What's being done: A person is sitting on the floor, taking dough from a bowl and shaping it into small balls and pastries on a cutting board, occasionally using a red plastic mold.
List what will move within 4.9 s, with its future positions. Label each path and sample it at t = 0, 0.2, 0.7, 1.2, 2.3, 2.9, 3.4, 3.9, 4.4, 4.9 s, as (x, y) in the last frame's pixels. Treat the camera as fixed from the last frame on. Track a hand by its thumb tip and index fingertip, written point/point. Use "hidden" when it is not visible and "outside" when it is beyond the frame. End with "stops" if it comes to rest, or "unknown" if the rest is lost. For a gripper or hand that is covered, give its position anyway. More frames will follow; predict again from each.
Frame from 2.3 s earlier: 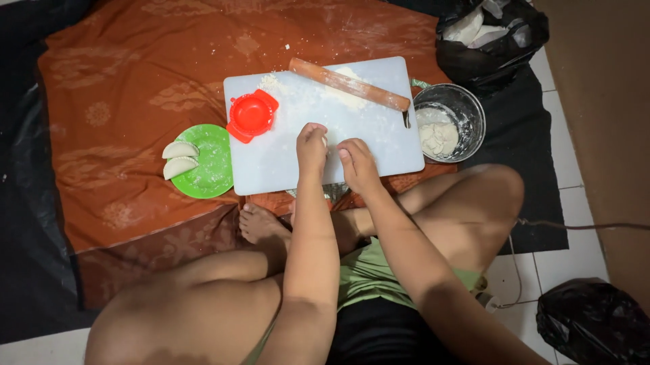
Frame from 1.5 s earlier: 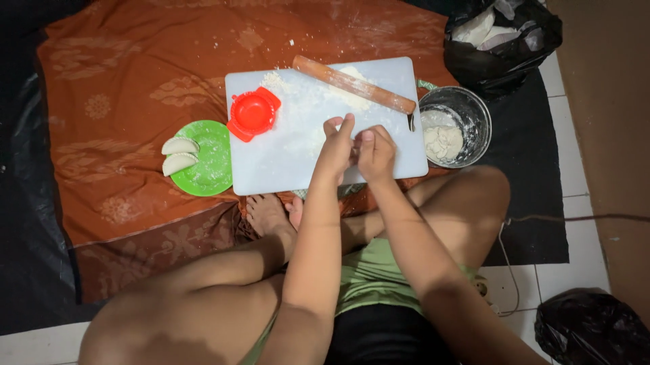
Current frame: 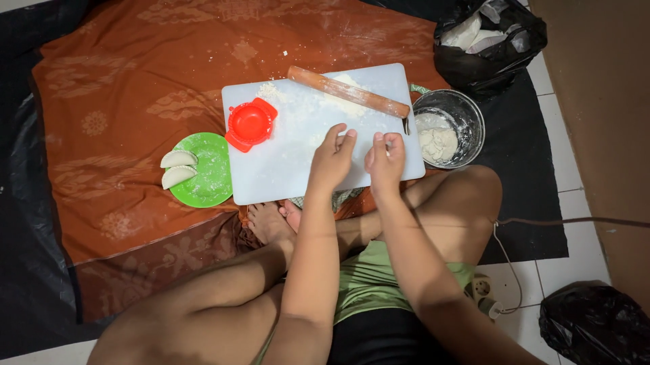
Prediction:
small white dough ball: (387, 150) (384, 151) (378, 154) (372, 157) (375, 152) (316, 152) (329, 159) (318, 156) (326, 151) (325, 154)
left hand: (354, 131)/(345, 128) (348, 136)/(340, 130) (315, 123)/(328, 132) (350, 129)/(342, 132) (339, 129)/(351, 131) (307, 137)/(316, 137) (320, 141)/(329, 137) (310, 138)/(322, 130) (321, 138)/(331, 129) (320, 132)/(331, 153)
right hand: (382, 135)/(381, 140) (366, 146)/(356, 125) (362, 160)/(336, 145) (383, 134)/(373, 148) (365, 137)/(363, 152) (374, 137)/(363, 130) (428, 137)/(440, 141) (435, 117)/(436, 108) (334, 160)/(330, 149) (371, 150)/(363, 136)

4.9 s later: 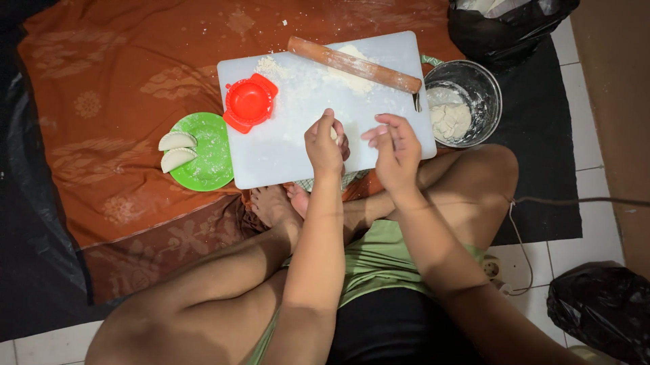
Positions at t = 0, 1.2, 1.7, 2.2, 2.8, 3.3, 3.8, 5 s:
small white dough ball: (333, 135) (323, 139) (341, 135) (361, 130) (373, 131) (382, 132) hidden hidden
left hand: (328, 111)/(340, 133) (308, 113)/(325, 132) (331, 106)/(327, 106) (345, 111)/(344, 101) (312, 109)/(335, 118) (348, 105)/(356, 105) (298, 112)/(318, 126) (313, 114)/(321, 139)
right hand: (382, 131)/(375, 116) (376, 139)/(346, 123) (348, 124)/(352, 127) (390, 108)/(377, 98) (356, 148)/(332, 130) (404, 104)/(394, 107) (360, 138)/(335, 126) (370, 128)/(345, 126)

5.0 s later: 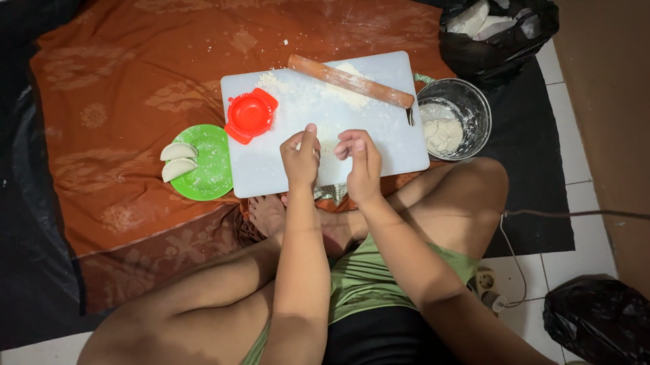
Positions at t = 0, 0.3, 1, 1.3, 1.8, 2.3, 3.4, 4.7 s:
small white dough ball: hidden hidden hidden (318, 144) (387, 138) hidden hidden (318, 150)
left hand: (310, 126)/(318, 150) (325, 122)/(330, 125) (312, 126)/(315, 129) (304, 121)/(324, 148) (344, 118)/(343, 128) (310, 128)/(316, 141) (317, 135)/(323, 147) (295, 128)/(319, 138)
right hand: (363, 139)/(340, 137) (347, 142)/(333, 139) (358, 130)/(337, 113) (359, 142)/(337, 128) (377, 120)/(382, 130) (362, 144)/(338, 125) (362, 143)/(343, 143) (375, 158)/(345, 144)

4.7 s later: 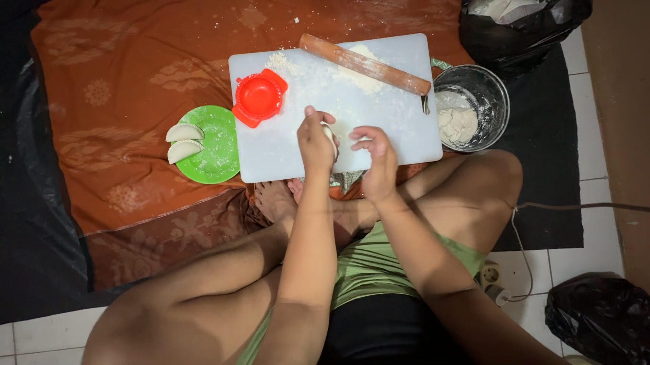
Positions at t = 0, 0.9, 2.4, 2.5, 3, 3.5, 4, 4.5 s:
left hand: (306, 111)/(330, 122) (344, 114)/(342, 110) (259, 115)/(274, 116) (257, 114)/(272, 116) (250, 116)/(265, 117) (229, 121)/(244, 122) (243, 119)/(258, 121) (249, 122)/(261, 123)
right hand: (387, 144)/(356, 128) (374, 121)/(349, 108) (340, 100)/(339, 89) (338, 96)/(335, 88) (345, 115)/(342, 106) (305, 156)/(297, 153) (321, 139)/(318, 133) (345, 113)/(342, 103)

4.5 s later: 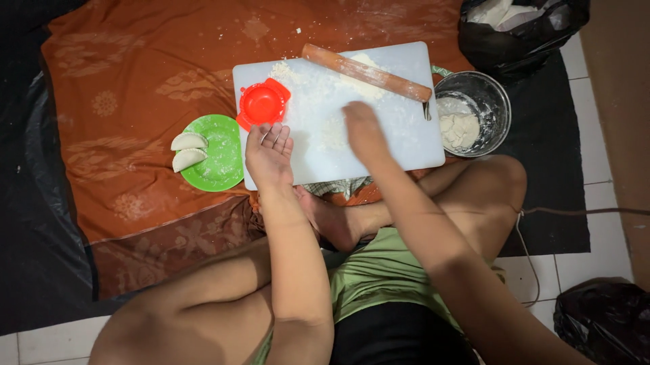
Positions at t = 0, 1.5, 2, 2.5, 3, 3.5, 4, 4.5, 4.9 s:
left hand: (252, 126)/(265, 127) (307, 119)/(315, 139) (343, 115)/(337, 115) (362, 122)/(355, 108) (336, 114)/(339, 128) (370, 125)/(364, 123) (328, 116)/(335, 134) (363, 119)/(357, 120) (339, 123)/(343, 129)
right hand: (347, 117)/(344, 107) (372, 132)/(334, 126) (367, 134)/(348, 136) (390, 126)/(371, 123) (370, 147)/(344, 131) (416, 121)/(390, 124) (370, 150)/(347, 133) (377, 131)/(390, 138) (381, 134)/(360, 119)

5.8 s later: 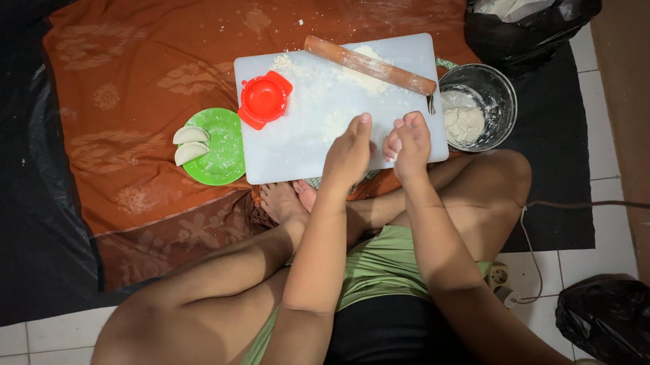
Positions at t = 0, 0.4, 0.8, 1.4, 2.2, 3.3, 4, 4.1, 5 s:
small white dough ball: hidden hidden (360, 148) (386, 139) hidden hidden hidden (382, 144) (384, 144)
left hand: (365, 113)/(367, 120) (326, 118)/(336, 133) (343, 113)/(351, 122) (369, 120)/(368, 119) (355, 107)/(354, 110) (325, 108)/(338, 118) (358, 113)/(357, 113) (366, 117)/(365, 114) (350, 109)/(364, 121)
right hand: (402, 119)/(407, 123) (391, 134)/(369, 112) (380, 151)/(350, 129) (404, 107)/(395, 115) (378, 130)/(361, 132) (368, 143)/(343, 130) (394, 114)/(388, 143) (408, 114)/(387, 125) (372, 127)/(376, 150)

